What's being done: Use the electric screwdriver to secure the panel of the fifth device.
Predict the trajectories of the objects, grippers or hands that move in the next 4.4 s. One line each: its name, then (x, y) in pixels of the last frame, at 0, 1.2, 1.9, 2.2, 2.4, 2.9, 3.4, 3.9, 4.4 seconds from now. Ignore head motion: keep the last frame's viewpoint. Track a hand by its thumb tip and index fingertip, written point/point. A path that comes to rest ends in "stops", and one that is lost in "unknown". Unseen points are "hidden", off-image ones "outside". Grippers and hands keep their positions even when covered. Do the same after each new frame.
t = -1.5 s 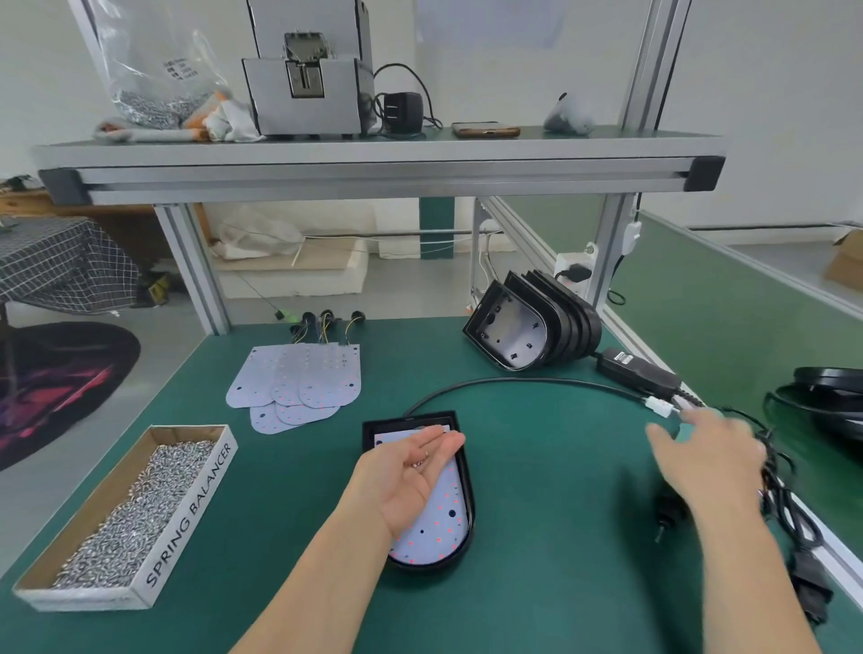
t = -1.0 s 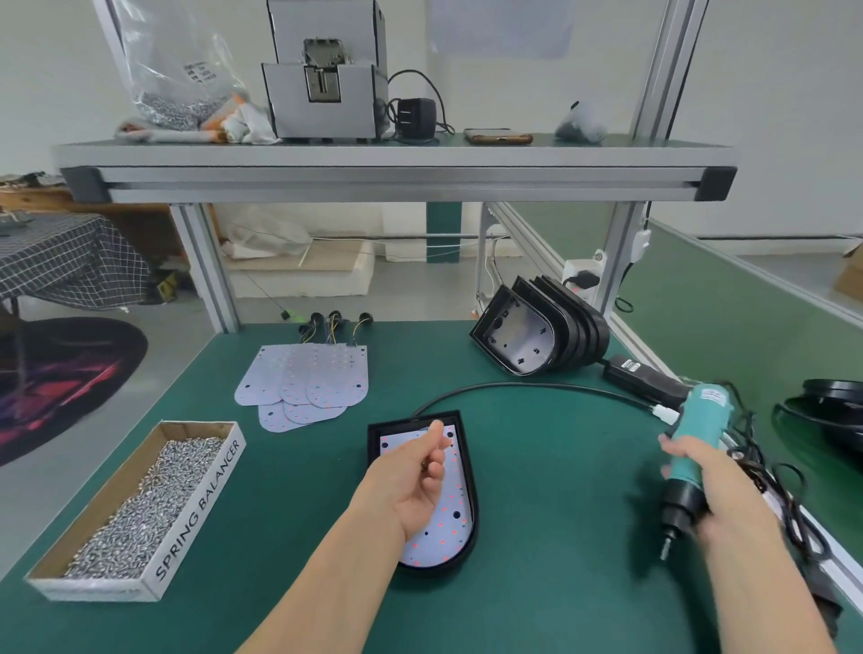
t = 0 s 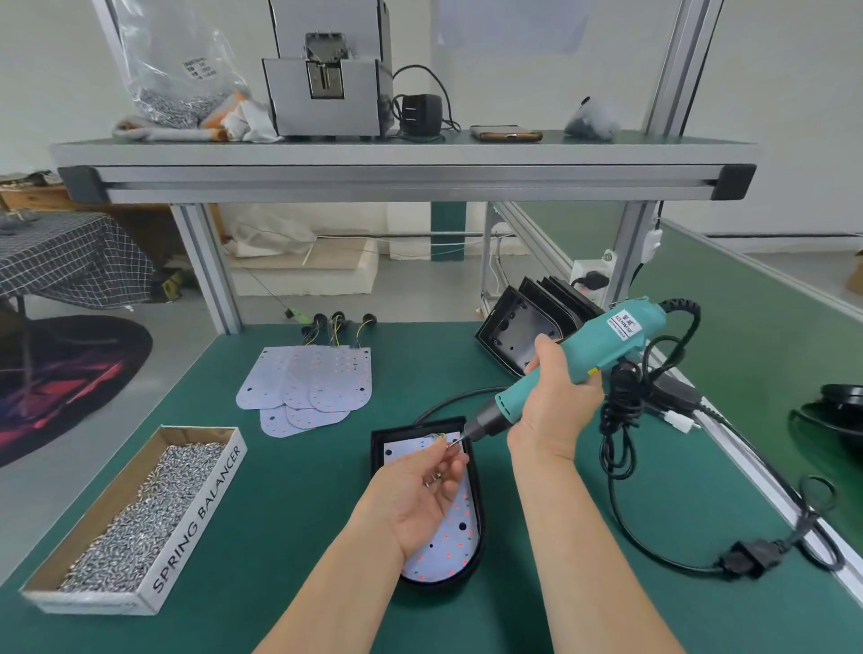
teal electric screwdriver: (566, 367) (565, 374) (584, 363) (562, 364) (552, 366) (536, 364) (518, 356) (535, 363) (602, 429)
left hand: (448, 444)/(460, 454) (451, 447)/(462, 453) (444, 459)/(442, 460) (453, 463)/(452, 447) (454, 465)/(453, 444) (452, 463)/(453, 443) (449, 466)/(453, 444) (446, 465)/(455, 441) (422, 491)/(437, 469)
right hand: (538, 337)/(552, 351) (539, 347)/(552, 357) (556, 338)/(566, 345) (529, 346)/(540, 368) (517, 351)/(530, 376) (501, 354)/(514, 376) (482, 353)/(502, 380) (495, 351)/(503, 373) (582, 389)/(587, 413)

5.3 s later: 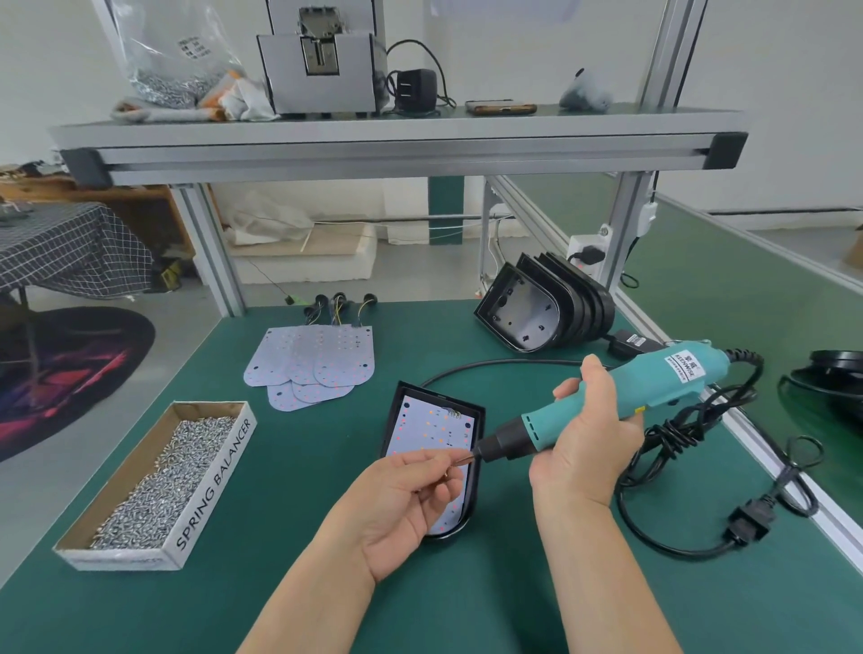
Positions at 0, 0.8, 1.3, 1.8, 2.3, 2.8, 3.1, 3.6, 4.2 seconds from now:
left hand: (448, 466)/(469, 461) (459, 456)/(457, 460) (466, 461)/(444, 464) (467, 455)/(445, 465) (478, 456)/(456, 467) (470, 463)/(448, 473) (438, 427)/(454, 457) (457, 464)/(446, 462) (461, 472)/(445, 464)
right hand: (587, 359)/(597, 377) (599, 352)/(609, 371) (598, 356)/(608, 376) (601, 361)/(610, 382) (604, 368)/(614, 384) (584, 363)/(596, 377) (591, 355)/(604, 369) (577, 353)/(592, 370) (583, 351)/(597, 369)

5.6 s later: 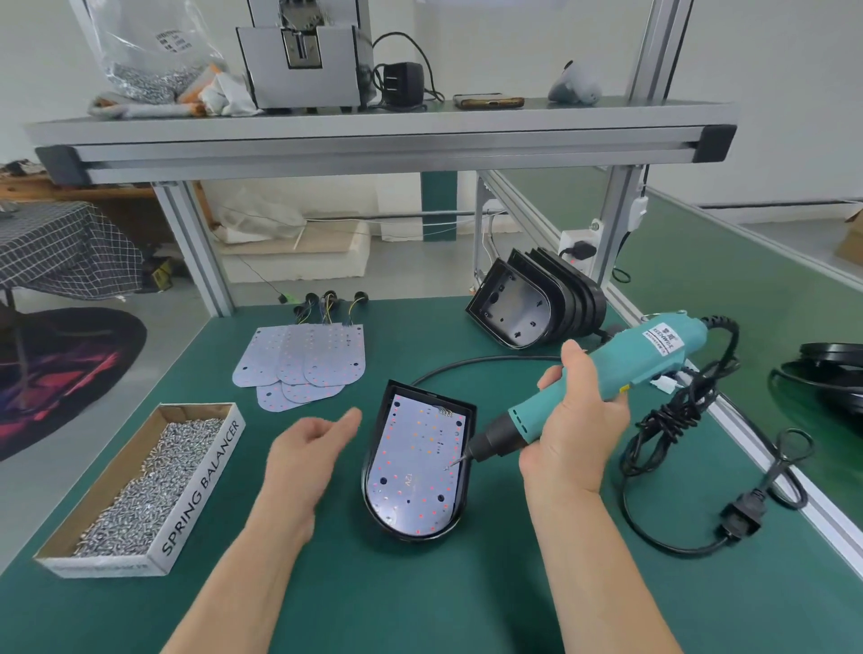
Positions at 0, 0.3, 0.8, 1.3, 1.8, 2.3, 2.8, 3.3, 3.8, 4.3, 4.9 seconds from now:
teal electric screwdriver: (591, 383) (534, 371) (496, 380) (490, 382) (493, 387) (571, 380) (610, 374) (619, 376) (632, 375) (627, 374) (610, 360)
black casing fitted with LED panel: (419, 461) (427, 461) (428, 463) (428, 462) (428, 464) (452, 476) stops
left hand: (356, 408)/(346, 438) (409, 455)/(395, 474) (408, 462)/(390, 476) (408, 457)/(391, 476) (410, 457)/(396, 481) (347, 466)/(364, 447) (417, 413)/(431, 433) (446, 444)/(455, 445) (451, 454)/(461, 443) (461, 451)/(461, 437) (405, 409)/(390, 435)
right hand: (567, 343)/(579, 360) (492, 351)/(499, 367) (455, 368)/(463, 386) (448, 373)/(456, 389) (450, 375)/(457, 394) (541, 344)/(548, 368) (593, 328)/(605, 352) (596, 332)/(608, 352) (609, 329)/(621, 347) (606, 329)/(618, 348) (586, 322)/(597, 341)

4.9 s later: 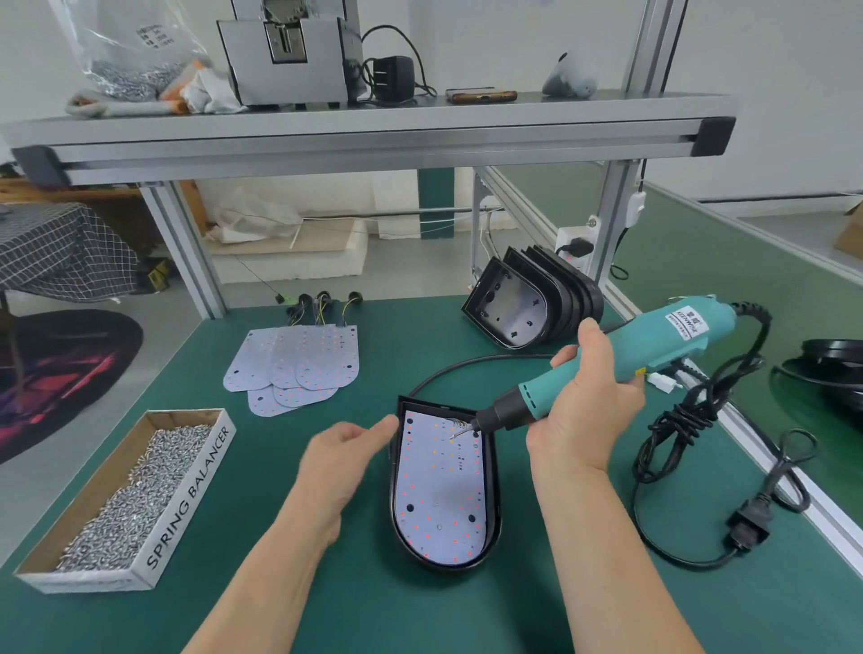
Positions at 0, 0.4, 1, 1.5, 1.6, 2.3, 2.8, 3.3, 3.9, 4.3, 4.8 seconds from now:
teal electric screwdriver: (607, 363) (513, 325) (461, 317) (442, 310) (441, 310) (466, 318) (602, 405) (615, 425) (574, 425) stops
black casing fitted with LED panel: (445, 484) (445, 484) (440, 486) (440, 486) (440, 487) (442, 483) (445, 480) (443, 471) (439, 457) (434, 446) (444, 478)
left hand: (397, 414)/(382, 441) (420, 463)/(413, 475) (420, 459)/(414, 455) (419, 460)/(414, 452) (418, 459)/(415, 453) (421, 458)/(417, 468) (417, 460)/(410, 471) (410, 450)/(406, 456) (406, 440)/(404, 462) (394, 434)/(393, 464) (415, 447)/(422, 465)
right hand: (582, 323)/(593, 343) (482, 302)/(487, 321) (438, 306)/(450, 335) (418, 304)/(438, 329) (414, 306)/(433, 331) (436, 302)/(447, 333) (593, 373)/(643, 371) (618, 406)/(636, 365) (590, 373)/(581, 359) (528, 353)/(528, 355) (514, 339)/(506, 358)

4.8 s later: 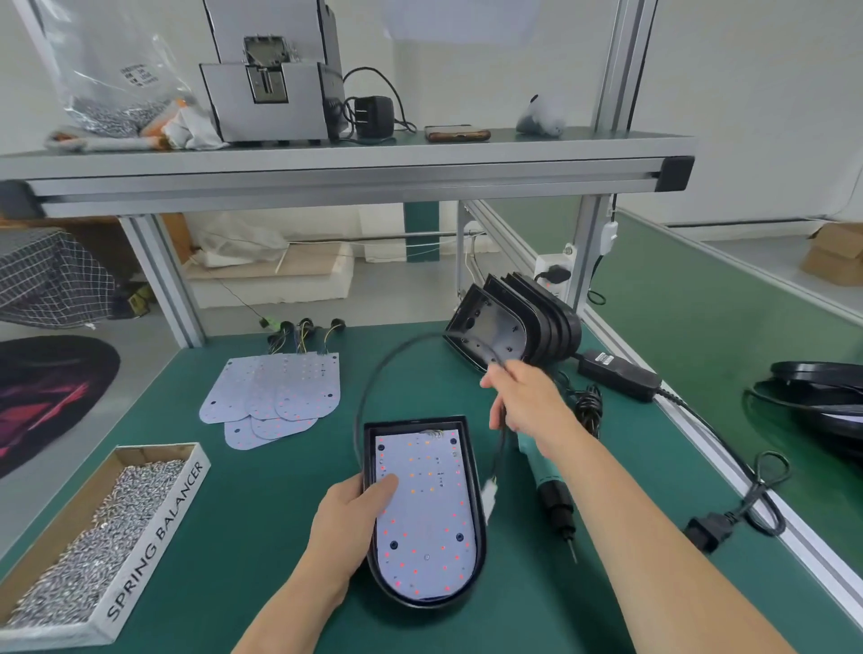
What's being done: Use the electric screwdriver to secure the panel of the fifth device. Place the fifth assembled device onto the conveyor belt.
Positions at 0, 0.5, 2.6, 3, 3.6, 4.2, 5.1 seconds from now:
black casing fitted with LED panel: (423, 512) (424, 473) hidden outside outside hidden hidden
empty black casing: (485, 330) (485, 330) (485, 330) (485, 330) (485, 330) (485, 330) (423, 440)
left hand: (395, 480)/(402, 498) (363, 440)/(389, 478) unknown
right hand: (494, 366)/(486, 386) (452, 470)/(459, 473) unknown

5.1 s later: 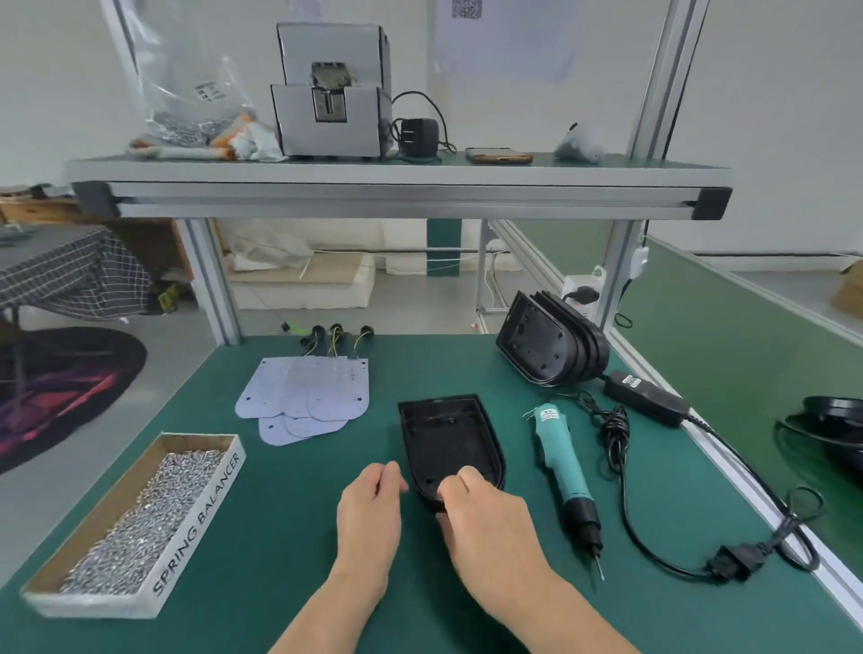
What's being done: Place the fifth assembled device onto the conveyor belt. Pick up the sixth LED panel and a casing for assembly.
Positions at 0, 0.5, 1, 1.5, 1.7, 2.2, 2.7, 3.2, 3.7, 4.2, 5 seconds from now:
empty black casing: (450, 448) (447, 462) (449, 464) (437, 461) (435, 463) (431, 469) (445, 495) (431, 487) (431, 487) (440, 489) (427, 458)
white LED panel with cable: (338, 388) (338, 388) (338, 388) (335, 389) (342, 389) (331, 366) (383, 448) (299, 413) (334, 439) (377, 460) (367, 412)
left hand: (392, 470)/(399, 498) (187, 452)/(217, 421) (212, 440)/(232, 434) (354, 391)/(314, 380) (350, 391)/(322, 389) (326, 374)/(331, 361) (376, 463)/(386, 426) (332, 406)/(342, 388) (330, 447)/(348, 428) (369, 469)/(391, 461) (348, 423)/(375, 405)
right hand: (452, 543)/(452, 525) (465, 455)/(479, 423) (489, 471)/(481, 417) (474, 467)/(468, 412) (472, 468)/(460, 423) (470, 475)/(454, 440) (454, 471)/(461, 445) (454, 429)/(442, 435) (497, 308)/(491, 321) (471, 352)/(476, 372) (428, 355)/(447, 361)

